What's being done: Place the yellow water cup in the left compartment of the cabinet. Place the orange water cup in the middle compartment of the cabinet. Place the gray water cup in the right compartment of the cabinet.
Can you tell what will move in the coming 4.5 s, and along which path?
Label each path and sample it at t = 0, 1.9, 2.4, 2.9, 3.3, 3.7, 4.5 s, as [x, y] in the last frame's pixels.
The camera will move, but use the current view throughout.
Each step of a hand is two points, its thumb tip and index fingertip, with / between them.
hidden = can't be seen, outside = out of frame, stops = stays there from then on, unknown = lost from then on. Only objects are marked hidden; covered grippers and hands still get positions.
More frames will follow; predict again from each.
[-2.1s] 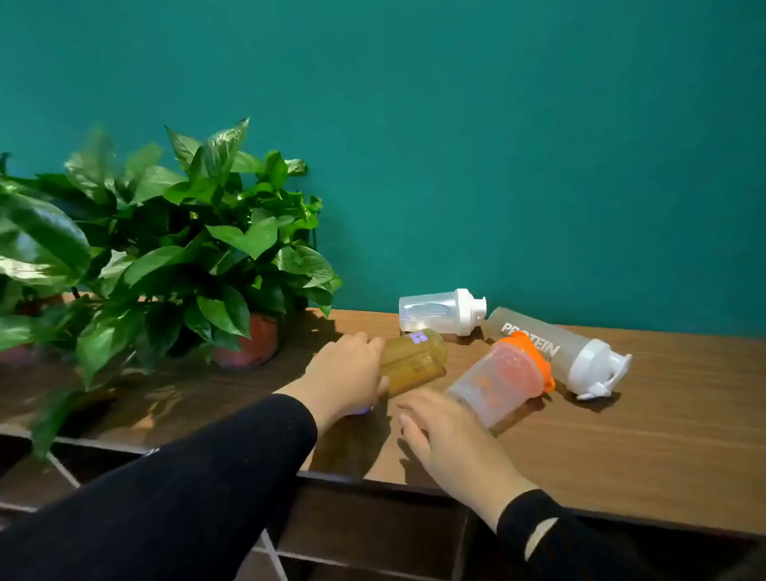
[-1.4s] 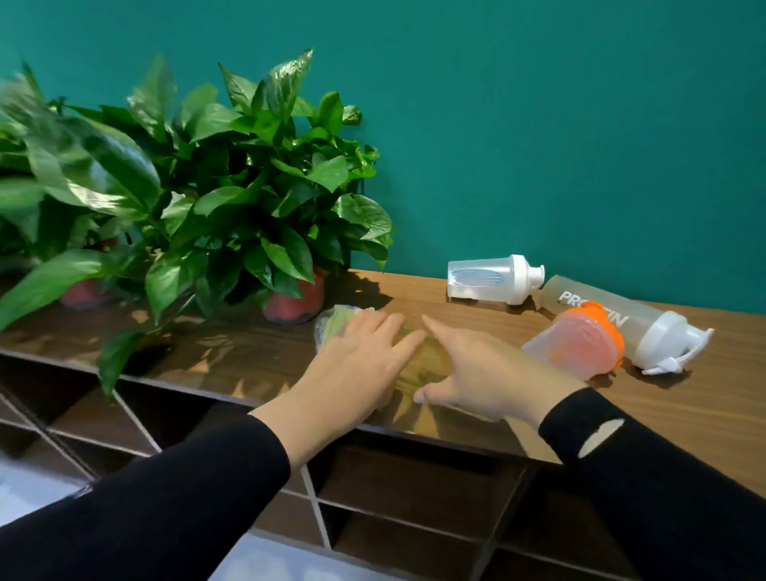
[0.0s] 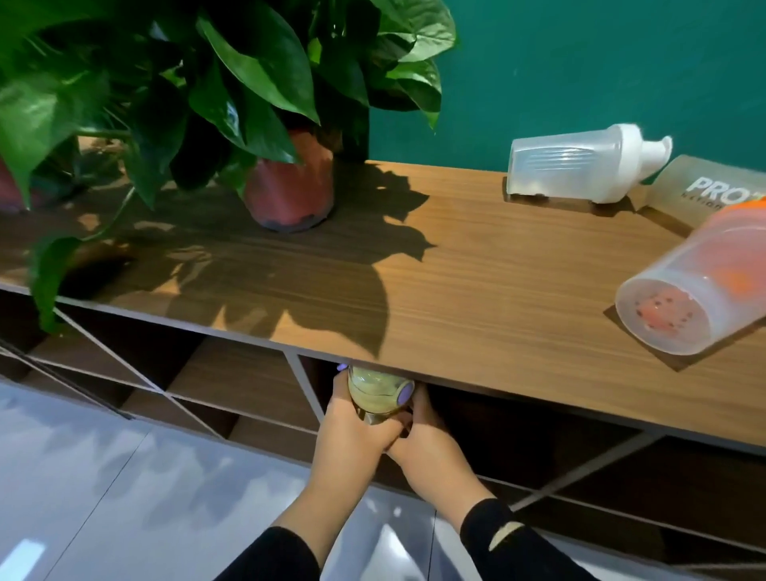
clear shaker with orange lid: [706, 281] hidden hidden [498, 434] stops
gray PROTEIN shaker bottle: [718, 198] [718, 198] [718, 198] [718, 198] [718, 198] [764, 226] outside

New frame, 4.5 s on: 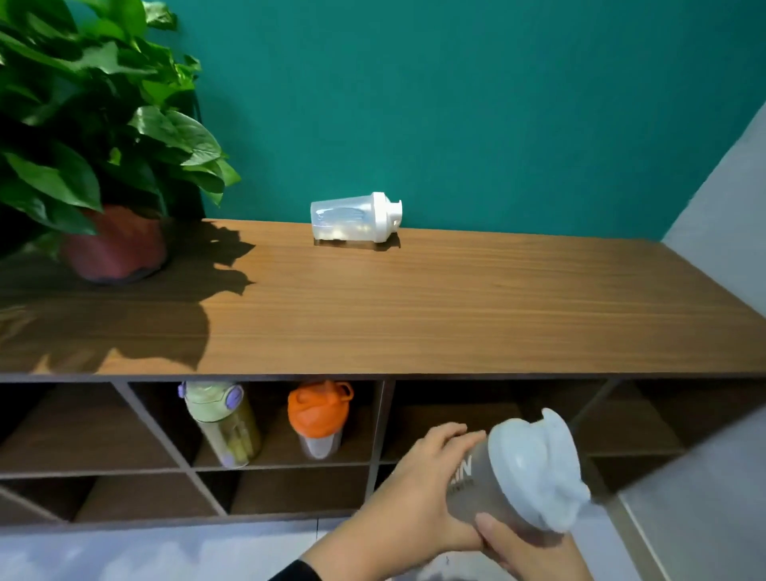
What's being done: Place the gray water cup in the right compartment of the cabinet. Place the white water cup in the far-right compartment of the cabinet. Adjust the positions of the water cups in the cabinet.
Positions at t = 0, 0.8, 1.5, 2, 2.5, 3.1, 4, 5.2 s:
gray PROTEIN shaker bottle: [515, 479] [441, 411] [438, 416] [438, 416] [438, 416] [438, 416] [438, 416] [446, 408]
small clear shaker with white lid: [356, 219] [356, 219] [356, 219] [363, 216] [459, 230] [555, 445] [509, 418] [512, 418]
left hand: [503, 523]/[490, 425] [441, 437]/[447, 433] [423, 346]/[444, 333] [366, 244]/[356, 191] [464, 272]/[435, 205] [582, 486]/[559, 412] [515, 442]/[491, 400] [448, 454]/[452, 431]
right hand: [526, 441]/[561, 478] [426, 432]/[444, 426] [457, 324]/[442, 331] [405, 283]/[416, 268] [454, 270]/[470, 248] [530, 480]/[568, 428] [502, 433]/[532, 409] [454, 438]/[455, 424]

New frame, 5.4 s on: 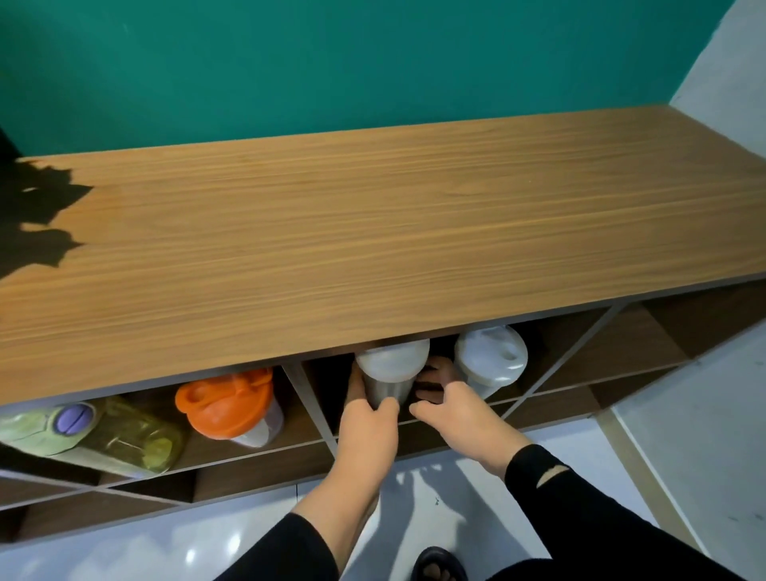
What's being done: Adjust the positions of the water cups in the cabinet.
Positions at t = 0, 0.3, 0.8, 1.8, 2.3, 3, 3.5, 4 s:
gray PROTEIN shaker bottle: [391, 371] [388, 371] [380, 374] stops
left hand: [390, 407]/[376, 362] [394, 416]/[361, 367] [378, 413]/[355, 363] [194, 452]/[191, 432] [222, 445]/[228, 429] [197, 479]/[211, 471] [94, 483]/[78, 444] [103, 473]/[96, 427]
right hand: [417, 410]/[413, 383] [408, 410]/[412, 359] [400, 413]/[404, 361] [246, 474]/[275, 427] [263, 442]/[281, 408] [270, 453]/[270, 440] [142, 467]/[138, 404] [141, 472]/[162, 401]

